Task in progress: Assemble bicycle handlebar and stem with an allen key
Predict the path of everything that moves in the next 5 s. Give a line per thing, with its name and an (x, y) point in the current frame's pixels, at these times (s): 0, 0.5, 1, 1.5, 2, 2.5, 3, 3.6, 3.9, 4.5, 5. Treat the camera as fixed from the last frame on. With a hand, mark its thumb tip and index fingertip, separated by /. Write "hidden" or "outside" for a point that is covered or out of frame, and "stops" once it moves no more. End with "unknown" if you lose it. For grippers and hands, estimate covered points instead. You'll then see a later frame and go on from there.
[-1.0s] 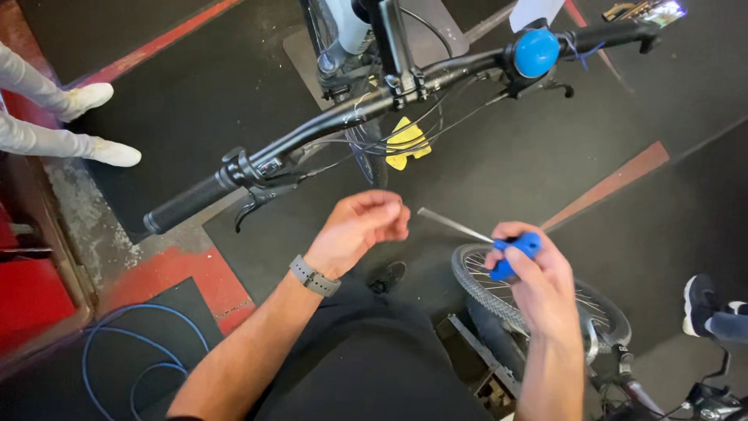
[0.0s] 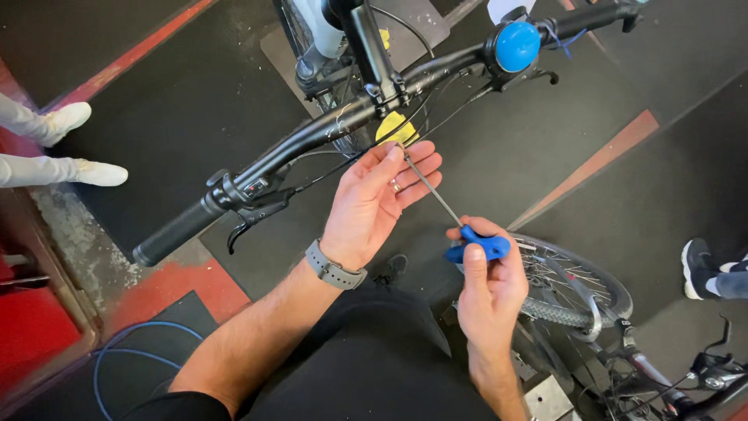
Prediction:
blue T-handle allen key: (464, 232) (439, 206) (434, 202) (424, 205) (424, 202) (417, 201) (411, 201) (414, 198) (411, 199) (427, 198) (422, 200)
left hand: (396, 153)/(410, 145) (385, 126)/(391, 121) (393, 131)/(398, 124) (391, 129)/(395, 125) (390, 126)/(398, 122) (402, 155)/(418, 146) (409, 159)/(411, 155) (406, 163)/(425, 156) (416, 164)/(416, 161) (410, 164)/(422, 158) (411, 160)/(416, 154)
right hand: (475, 244)/(469, 223) (442, 221)/(446, 201) (437, 213)/(438, 197) (425, 216)/(423, 200) (422, 215)/(430, 199) (427, 209)/(416, 197) (442, 230)/(435, 218) (433, 219)/(423, 203) (437, 235)/(459, 210) (445, 213)/(429, 205) (431, 220)/(427, 206)

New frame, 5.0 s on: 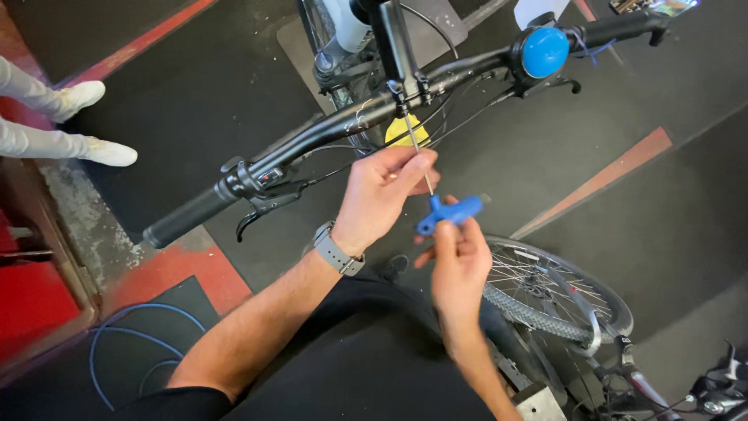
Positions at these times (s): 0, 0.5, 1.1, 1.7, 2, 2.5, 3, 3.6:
blue T-handle allen key: (436, 202) (423, 202) (429, 196) (431, 195) (451, 206) (553, 115) (548, 120) (379, 181)
left hand: (428, 161)/(433, 155) (430, 161)/(429, 157) (436, 157)/(430, 153) (437, 153)/(428, 152) (389, 164)/(387, 150) (393, 123)/(381, 80) (395, 121)/(381, 87) (390, 134)/(374, 90)
right hand: (442, 223)/(439, 209) (420, 236)/(466, 211) (454, 202)/(415, 217) (455, 199)/(426, 203) (473, 209)/(454, 209) (577, 58)/(562, 90) (578, 52)/(550, 79) (359, 151)/(383, 134)

